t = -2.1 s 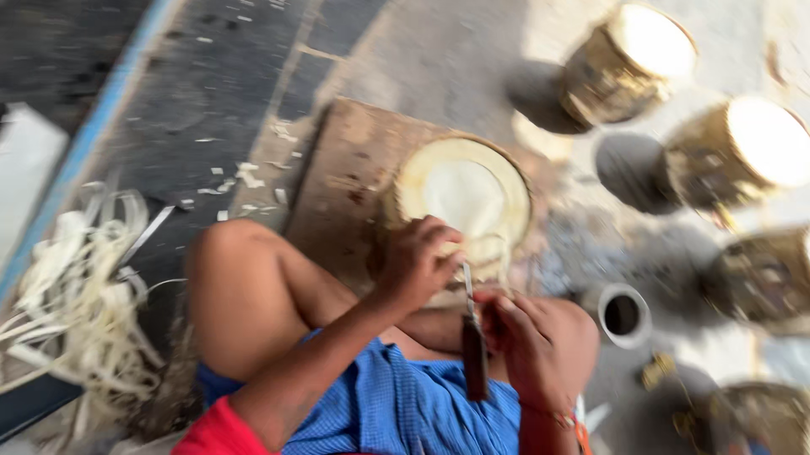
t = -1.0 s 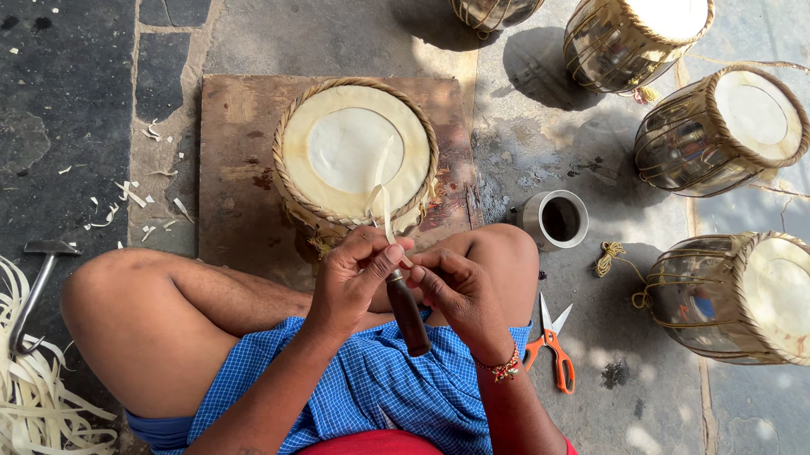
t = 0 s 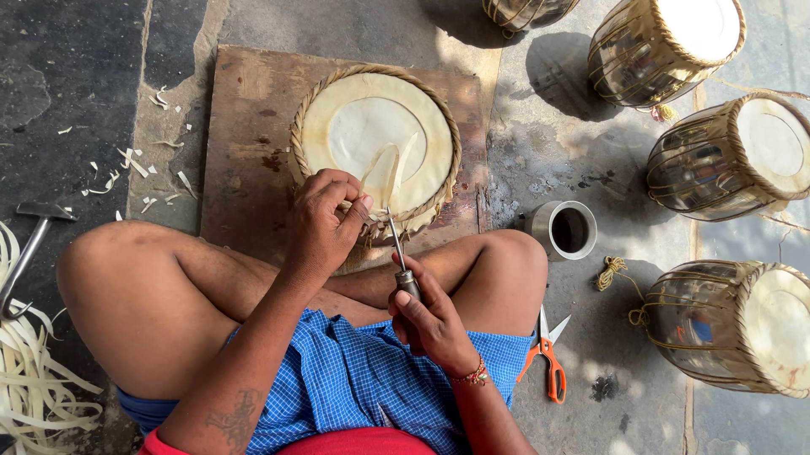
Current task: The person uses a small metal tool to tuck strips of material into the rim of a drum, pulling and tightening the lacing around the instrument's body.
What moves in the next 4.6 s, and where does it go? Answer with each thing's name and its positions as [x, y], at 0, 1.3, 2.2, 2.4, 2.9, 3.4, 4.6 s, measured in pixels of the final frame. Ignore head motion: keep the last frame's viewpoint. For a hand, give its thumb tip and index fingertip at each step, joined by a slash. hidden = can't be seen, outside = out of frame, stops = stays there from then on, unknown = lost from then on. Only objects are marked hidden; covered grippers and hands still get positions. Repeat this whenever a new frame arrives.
metal drum with cream skin and braided rim: [375, 158] [375, 158] [358, 161] [371, 158] [366, 170] [372, 163] [371, 161]
awl with dark wooden handle: [406, 278] [439, 291] hidden hidden [424, 380] [424, 380] [522, 248]
cream rawhide lacing strip: [386, 171] [389, 189] [373, 184] [392, 202] [420, 257] [403, 236] [400, 257]
left hand: [368, 199]/[355, 205] [390, 222]/[374, 222] [384, 223]/[371, 217] [391, 224]/[381, 218] [383, 240]/[373, 230] [387, 243]/[383, 218] [398, 248]/[387, 227]
right hand: [399, 293]/[395, 254] [425, 325]/[424, 278] [394, 228]/[399, 222] [430, 239]/[433, 237] [480, 297]/[470, 303] [418, 241]/[420, 261] [543, 231]/[552, 208]

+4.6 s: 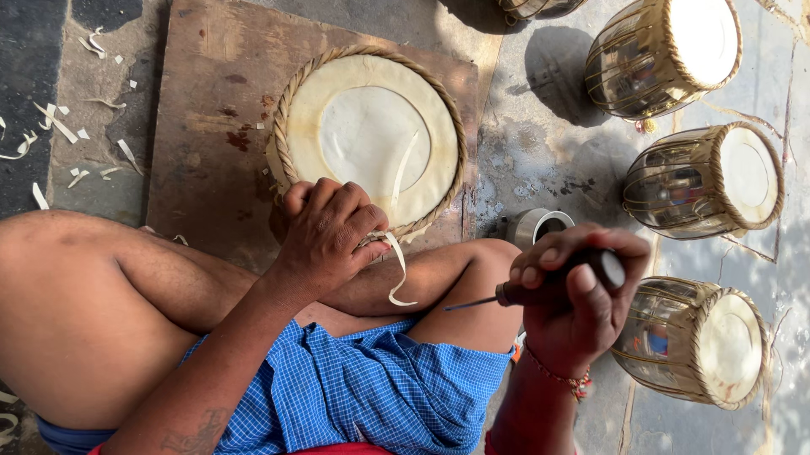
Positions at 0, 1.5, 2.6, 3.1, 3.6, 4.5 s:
metal drum with cream skin and braided rim: [368, 145] [349, 126] [359, 135] [389, 154] [399, 151] [399, 151]
awl with dark wooden handle: [544, 286] [473, 260] [408, 291] [432, 307] [440, 320] [440, 320]
cream rawhide lacing strip: [402, 167] [402, 167] [402, 167] [402, 167] [408, 179] [401, 228]
left hand: [388, 248]/[380, 226] [386, 244]/[381, 223] [389, 225]/[378, 208] [385, 218]/[384, 192] [411, 192]/[406, 185] [414, 244]/[397, 252]
right hand: [580, 280]/[590, 252] [478, 273]/[458, 243] [425, 299]/[413, 264] [439, 348]/[456, 302] outside [426, 260]/[428, 230]

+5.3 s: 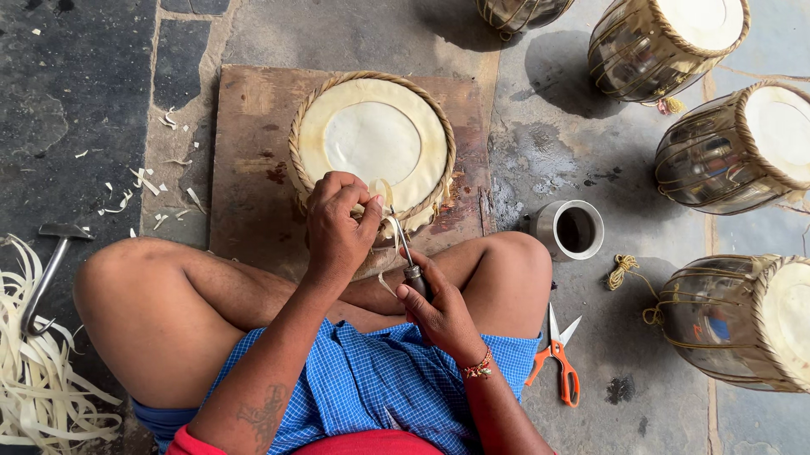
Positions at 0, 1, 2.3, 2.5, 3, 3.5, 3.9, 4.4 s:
metal drum with cream skin and braided rim: [371, 154] [371, 153] [360, 132] [358, 118] [368, 117] [362, 127] [364, 144] [340, 179]
awl with dark wooden handle: [414, 276] [405, 279] [400, 299] [400, 299] [400, 299] [400, 299] [400, 299] [394, 308]
cream rawhide lacing strip: [382, 196] [389, 206] [414, 238] [411, 241] [402, 216] [394, 164] [383, 111] [346, 76]
left hand: [380, 199]/[367, 207] [393, 214]/[380, 218] [372, 227]/[377, 211] [374, 237]/[377, 217] [383, 235]/[383, 216] [397, 222]/[385, 212] [392, 194]/[373, 200] [360, 117]/[343, 124]
right hand: [397, 289]/[402, 249] [394, 284]/[390, 250] [466, 246]/[448, 286] [429, 236]/[407, 264] [407, 242]/[404, 253] [473, 215]/[444, 190] [474, 174]/[446, 177] [403, 320]/[402, 295]

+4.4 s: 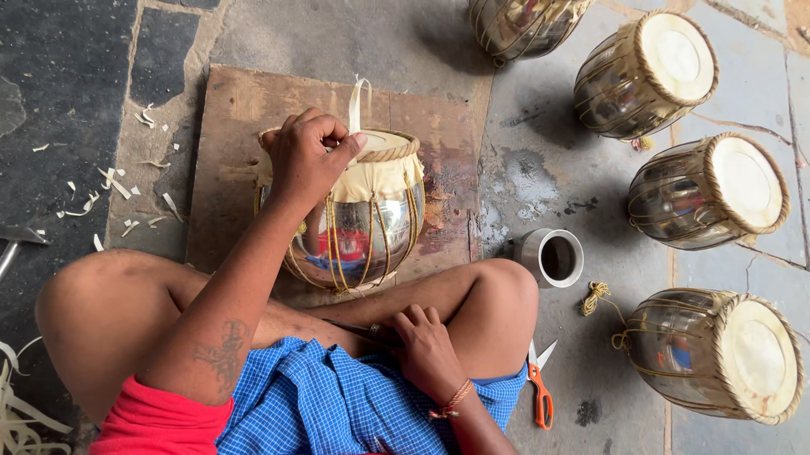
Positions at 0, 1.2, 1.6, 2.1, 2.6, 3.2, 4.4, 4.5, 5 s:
awl with dark wooden handle: [383, 336] [411, 226] [390, 215] [386, 232] [387, 278] stops
cream rawhide lacing strip: [357, 104] [363, 91] [363, 91] [363, 91] [413, 158] [420, 264] [368, 189] [385, 194] [372, 193]
left hand: [362, 141]/[344, 146] [385, 179]/[350, 151] [386, 171]/[355, 148] [386, 191]/[365, 176] [382, 201]/[380, 195] [374, 204]/[372, 199] [386, 225]/[380, 206] [389, 234]/[381, 205] [383, 229]/[378, 210]
right hand: [391, 348]/[391, 322] [407, 250]/[414, 205] [379, 245]/[402, 199] [377, 257]/[393, 212] [419, 264]/[415, 243] [450, 300]/[435, 293] [391, 221]/[419, 162] stops

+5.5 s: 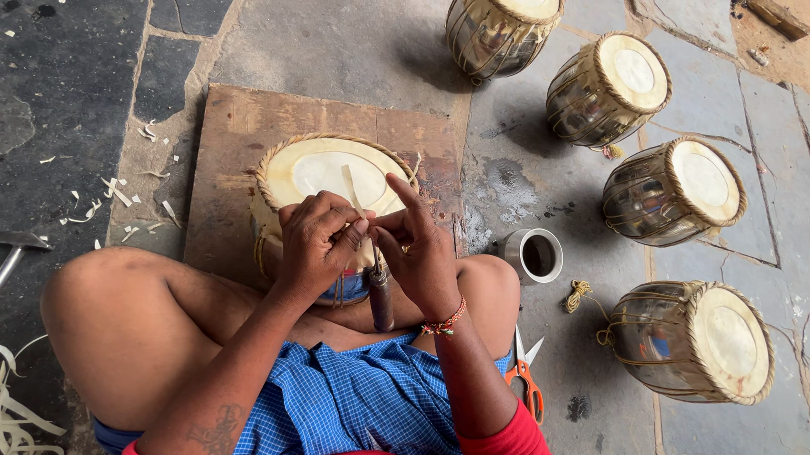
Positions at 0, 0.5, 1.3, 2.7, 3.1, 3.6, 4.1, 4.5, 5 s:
metal drum with cream skin and braided rim: [335, 210] [333, 210] [331, 207] [326, 203] [336, 199] [320, 202] [343, 211] [336, 211] [333, 208]
awl with dark wooden handle: [380, 288] [380, 288] [380, 288] [379, 293] [370, 293] [419, 327] [398, 243] [427, 268] [402, 256]
cream rawhide lacing strip: [352, 193] [347, 194] [343, 191] [347, 193] [349, 176] [325, 158] [359, 210] [386, 252] hidden
left hand: [368, 224]/[369, 217] [361, 223]/[352, 219] [353, 222]/[341, 220] [368, 235]/[359, 224] [364, 221]/[356, 207] [329, 176]/[322, 168] [377, 246]/[374, 227] [372, 243]/[366, 220] [373, 252]/[367, 237]
right hand: [374, 231]/[394, 175] [384, 228]/[409, 183] [386, 233]/[387, 216] [361, 308]/[370, 267] [377, 284]/[357, 260] [387, 321]/[395, 320] [375, 253]/[391, 257] [391, 274]/[409, 265] [388, 267]/[406, 268]

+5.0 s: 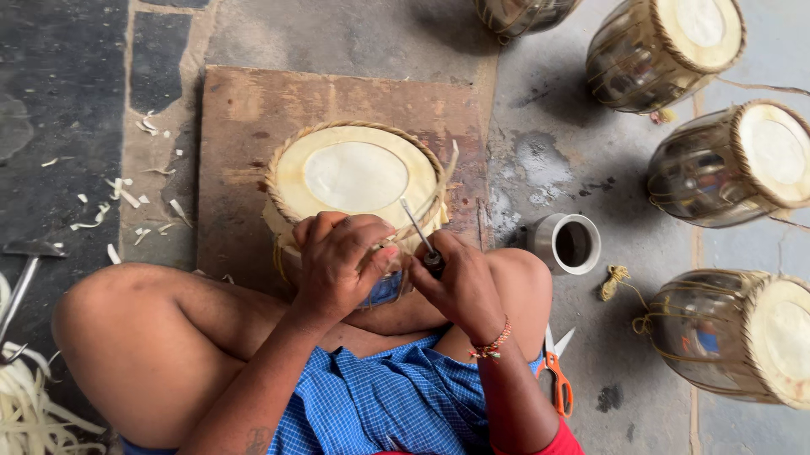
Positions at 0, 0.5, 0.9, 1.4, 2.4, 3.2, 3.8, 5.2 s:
metal drum with cream skin and braided rim: [354, 205] [330, 217] [337, 227] [337, 223] [324, 202] [313, 196] [318, 197] [372, 232]
awl with dark wooden handle: [429, 250] [411, 246] [409, 248] [404, 251] [413, 265] [395, 237] [389, 224] [406, 326]
left hand: [399, 251]/[393, 235] [375, 249]/[370, 238] [376, 241]/[371, 225] [387, 231]/[375, 222] [357, 186]/[331, 167] [358, 184]/[321, 167] [350, 167]/[317, 159] [409, 260]/[410, 257]
right hand: [415, 263]/[434, 263] [389, 254]/[400, 247] [387, 253]/[396, 251] [380, 252]/[389, 252] [410, 292]/[421, 245] [402, 268]/[393, 229] [383, 258]/[391, 213] [433, 281]/[413, 287]

